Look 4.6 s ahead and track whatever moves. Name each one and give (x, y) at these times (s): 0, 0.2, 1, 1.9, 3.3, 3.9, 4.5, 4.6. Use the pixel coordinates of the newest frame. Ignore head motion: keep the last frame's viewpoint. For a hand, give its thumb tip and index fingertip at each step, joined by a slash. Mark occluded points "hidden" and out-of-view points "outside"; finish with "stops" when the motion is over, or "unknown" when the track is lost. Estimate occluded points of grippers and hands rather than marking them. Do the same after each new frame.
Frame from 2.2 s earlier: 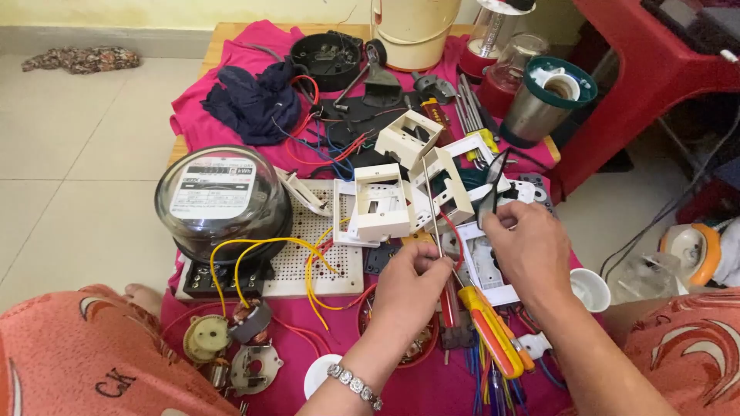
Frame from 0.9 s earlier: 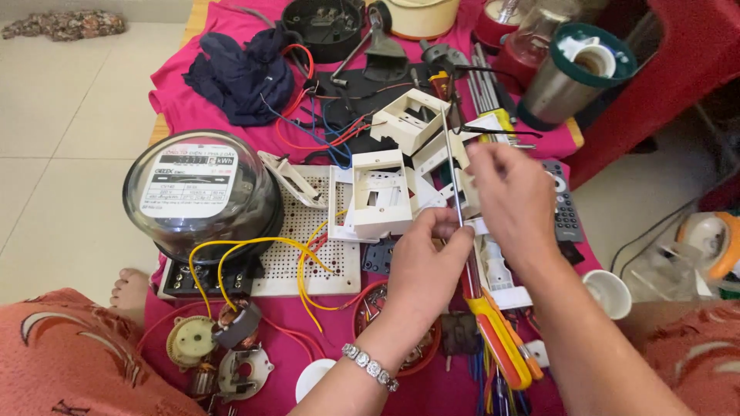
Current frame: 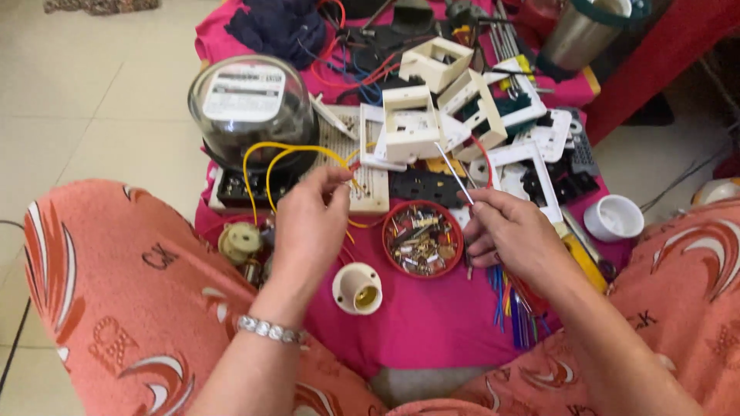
long screwdriver with red handle: (486, 220) (478, 248) (465, 255) (449, 252) (457, 263) (452, 255) (446, 260) (448, 264)
white bulb holder with brass socket: (360, 290) (360, 290) (358, 283) (329, 197) (333, 171) (339, 177) stops
left hand: (344, 193)/(353, 180) (337, 205)/(346, 195) (376, 306)/(350, 254) (345, 181)/(317, 177) (319, 168)/(329, 165) (329, 175)/(338, 172) (335, 170)/(344, 174) (328, 174)/(340, 176)
right hand: (479, 207)/(465, 197) (459, 236)/(461, 213) (442, 252)/(435, 230) (444, 266)/(437, 221) (469, 274)/(440, 247) (462, 262)/(439, 240) (449, 274)/(426, 240) (451, 276)/(428, 240)

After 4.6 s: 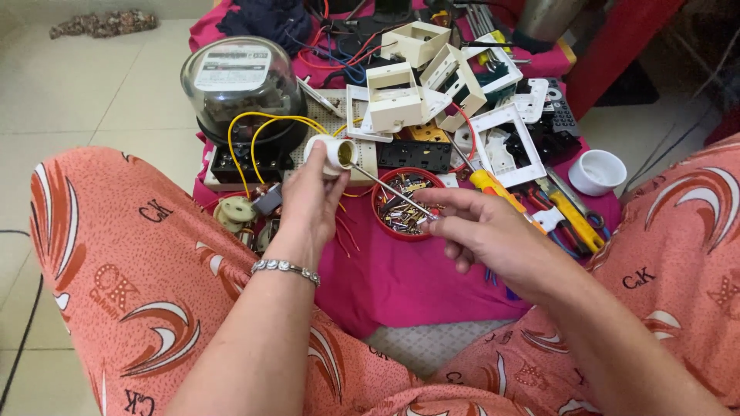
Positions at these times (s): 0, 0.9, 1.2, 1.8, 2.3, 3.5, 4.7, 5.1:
long screwdriver with red handle: (432, 217) (433, 211) (427, 220) (434, 223) (433, 227) (446, 207) stops
white bulb holder with brass socket: (331, 155) (329, 155) (335, 154) (342, 159) (339, 159) (331, 169) (336, 170) (342, 173)
left hand: (315, 145)/(329, 151) (311, 138)/(320, 155) (324, 139)/(325, 152) (330, 147)/(335, 158) (328, 151)/(335, 164) (317, 148)/(315, 160) (325, 158)/(324, 163) (330, 161)/(329, 166)
right hand: (435, 226)/(413, 198) (429, 209)/(416, 193) (423, 210)/(409, 209) (433, 222)/(417, 212) (433, 228)/(414, 221) (446, 205)/(435, 204) (426, 203)/(421, 218) (430, 196)/(426, 208)

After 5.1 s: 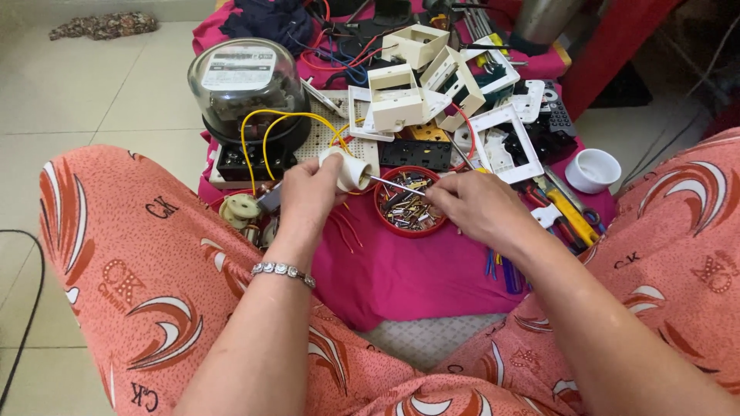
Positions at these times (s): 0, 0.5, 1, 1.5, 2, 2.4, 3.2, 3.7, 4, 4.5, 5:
long screwdriver with red handle: (449, 202) (447, 206) (440, 215) (435, 217) (435, 217) (435, 218) (444, 215) (448, 218) (447, 207) stops
white bulb holder with brass socket: (348, 171) (356, 176) (350, 187) (349, 192) (353, 191) (353, 191) (341, 185) (345, 190) (339, 174) (333, 167) (349, 175)
left hand: (337, 159)/(335, 164) (343, 164)/(342, 167) (338, 177)/(338, 180) (337, 185)/(339, 188) (339, 184)/(343, 188) (339, 185)/(343, 191) (326, 178)/(328, 184) (352, 196)/(347, 187) (326, 162)/(323, 168) (313, 149)/(327, 163) (335, 161)/(335, 167)
right hand: (434, 193)/(430, 206) (433, 197)/(426, 209) (424, 208)/(415, 216) (418, 210)/(407, 213) (416, 206)/(408, 213) (414, 215)/(402, 212) (424, 218)/(417, 216) (427, 220)/(424, 219) (429, 208)/(425, 204) (428, 202)/(422, 200) (413, 185)/(415, 175)

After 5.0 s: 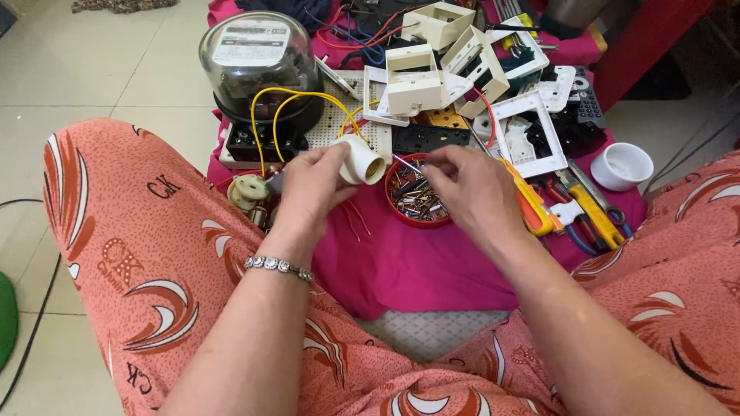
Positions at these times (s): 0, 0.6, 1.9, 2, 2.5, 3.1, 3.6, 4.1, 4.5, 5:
white bulb holder with brass socket: (360, 161) (380, 166) (502, 129) (501, 129) (487, 128) (462, 138) stops
small brass terminal pin with screw: hidden hidden hidden hidden hidden (378, 177) (389, 178) (403, 164) stops
left hand: (346, 146)/(346, 153) (336, 120)/(373, 160) (365, 167)/(368, 147) (365, 168)/(367, 146) (366, 174)/(367, 145) (365, 165)/(369, 140) (380, 157)/(388, 130) (379, 142)/(387, 143) (386, 146)/(395, 151) (396, 156)/(397, 148)
right hand: (425, 173)/(429, 163) (384, 143)/(385, 156) (493, 138)/(538, 112) (494, 142)/(537, 109) (488, 119)/(508, 113) (391, 182)/(389, 171) (396, 182)/(400, 177) (412, 172)/(412, 166) stops

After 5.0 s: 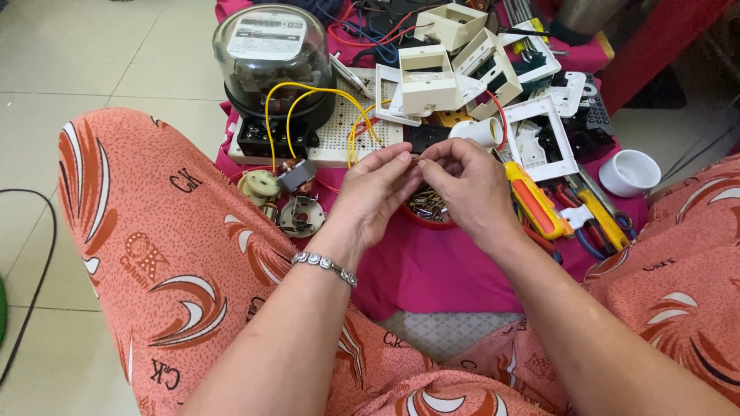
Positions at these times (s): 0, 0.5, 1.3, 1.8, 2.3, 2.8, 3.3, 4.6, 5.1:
left hand: (407, 153)/(407, 145) (408, 157)/(407, 147) (411, 161)/(410, 147) (411, 168)/(420, 151) (410, 168)/(424, 152) (409, 165)/(421, 150) (408, 164)/(416, 147) (412, 170)/(421, 153) (413, 168)/(422, 151)
right hand: (423, 169)/(425, 164) (418, 172)/(423, 166) (424, 167)/(422, 167) (425, 179)/(426, 173) (430, 174)/(425, 173) (425, 172)/(422, 172) (422, 163)/(419, 165) (429, 163)/(417, 181) (422, 163)/(417, 176)

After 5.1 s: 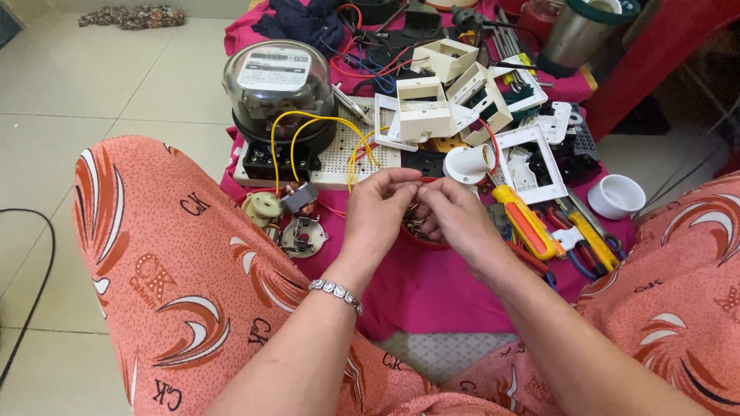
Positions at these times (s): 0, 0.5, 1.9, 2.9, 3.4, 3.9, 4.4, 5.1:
left hand: (412, 193)/(421, 177) (412, 191)/(422, 176) (391, 181)/(395, 165) (395, 202)/(400, 193) (391, 199)/(396, 191) (372, 147)/(373, 128) (394, 135)/(380, 125) (382, 177)/(343, 151)
right hand: (421, 189)/(416, 200) (422, 187)/(416, 199) (469, 194)/(472, 184) (455, 208)/(454, 206) (454, 207)/(454, 205) (459, 205)/(457, 203) (444, 189)/(440, 187) (433, 203)/(426, 200)

